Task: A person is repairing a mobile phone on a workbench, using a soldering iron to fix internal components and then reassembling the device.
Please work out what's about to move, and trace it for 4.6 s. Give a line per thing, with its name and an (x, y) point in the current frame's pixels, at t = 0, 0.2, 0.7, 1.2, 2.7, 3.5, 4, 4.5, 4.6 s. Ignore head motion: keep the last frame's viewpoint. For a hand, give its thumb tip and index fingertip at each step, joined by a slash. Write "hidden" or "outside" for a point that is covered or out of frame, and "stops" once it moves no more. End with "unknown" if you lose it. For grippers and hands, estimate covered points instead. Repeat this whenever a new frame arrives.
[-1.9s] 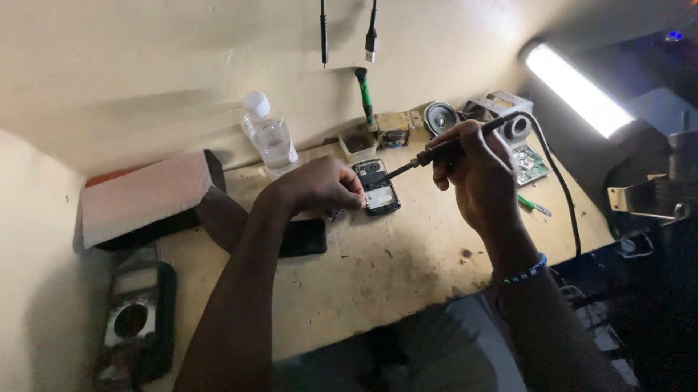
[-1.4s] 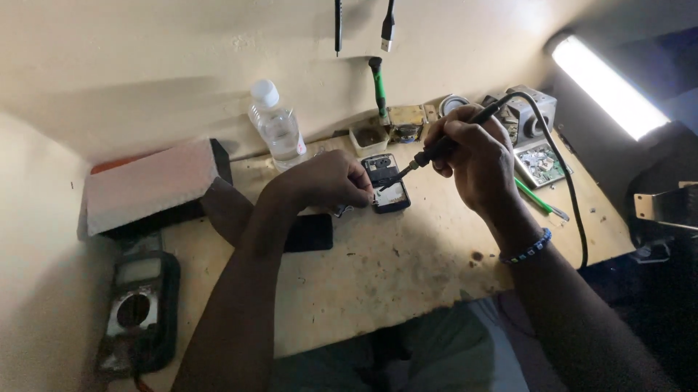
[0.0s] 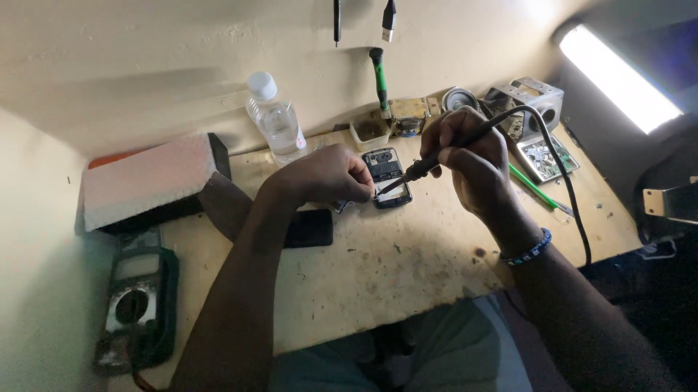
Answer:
right hand: (439, 161)/(442, 144) (438, 161)/(441, 146) (447, 156)/(450, 140) (453, 157)/(455, 140) (456, 155)/(457, 142) (452, 156)/(455, 141) (450, 158)/(451, 144) stops

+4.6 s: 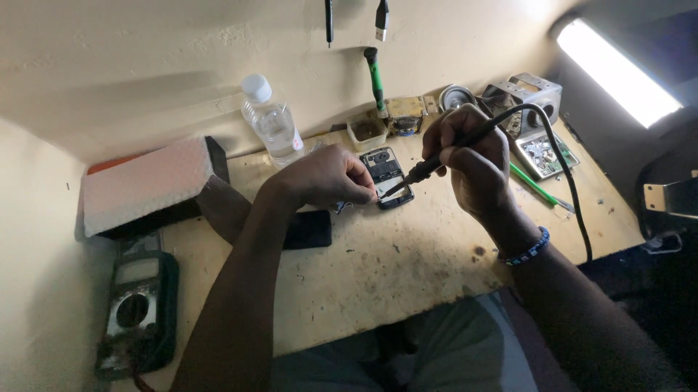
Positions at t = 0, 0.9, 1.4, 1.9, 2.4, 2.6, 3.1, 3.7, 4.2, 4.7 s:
soldering iron: (445, 155) (448, 151) (461, 134) (607, 160) (612, 137) (596, 123) (573, 126) stops
phone battery with wires: (337, 207) (337, 207) (337, 207) (337, 207) (337, 207) (337, 207) (337, 207) (378, 168) (404, 167) (396, 181)
left hand: (374, 202)/(374, 202) (375, 200)/(374, 199) (376, 197)/(374, 195) (375, 199)/(373, 198) (373, 199)/(372, 198) (372, 200)/(372, 200) (378, 194)/(375, 196) (388, 148)/(389, 157) (371, 160)/(371, 159) (372, 177)/(373, 169)
right hand: (443, 160)/(446, 144) (450, 154)/(454, 138) (476, 116)/(481, 111) (610, 137)/(620, 152) (614, 125)/(618, 123) (586, 128)/(603, 112) (464, 173)/(461, 154) (393, 181)/(388, 146) (408, 168)/(418, 155) (408, 180)/(396, 182)

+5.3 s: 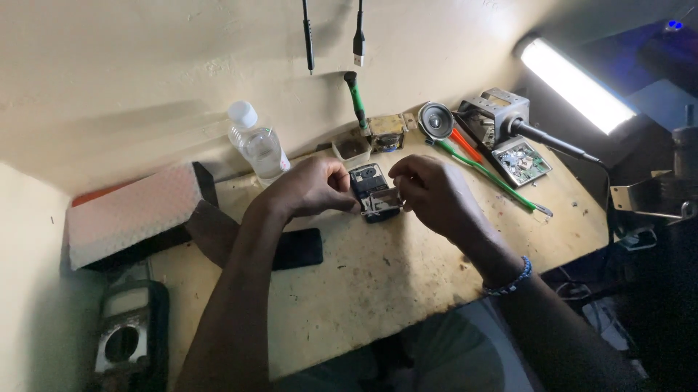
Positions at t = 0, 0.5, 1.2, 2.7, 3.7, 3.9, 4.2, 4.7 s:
keypad mobile phone: (374, 193) (371, 192) (367, 187) (342, 125) stops
left hand: (362, 210)/(347, 196) (367, 213)/(347, 204) (351, 196)/(335, 192) (332, 121)/(338, 137) stops
right hand: (399, 183)/(390, 179) (374, 195)/(387, 182) (368, 205)/(390, 187) (352, 140)/(339, 130) stops

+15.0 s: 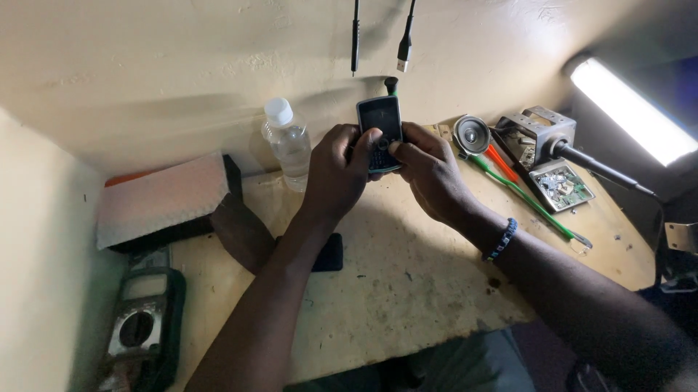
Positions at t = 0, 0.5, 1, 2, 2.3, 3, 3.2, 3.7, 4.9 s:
keypad mobile phone: (381, 135) (379, 139) (379, 144) (379, 145) (382, 146) (370, 148) (371, 151) (372, 156) (373, 157)
phone battery with wires: hidden (375, 173) (384, 177) (376, 174) (376, 173) (359, 181) stops
left hand: (372, 126)/(373, 141) (371, 120)/(374, 156) (350, 111)/(371, 156) (371, 117)/(359, 112) (367, 118)/(370, 119) (356, 126)/(368, 143) (360, 124)/(377, 138) (360, 123)/(374, 137) (365, 125)/(377, 126)
right hand: (384, 148)/(370, 126) (394, 141)/(377, 130) (395, 145)/(370, 135) (394, 141)/(383, 110) (394, 131)/(371, 119) (398, 149)/(384, 105) (395, 158)/(387, 110) (387, 165)/(381, 113) (383, 164)/(378, 112)

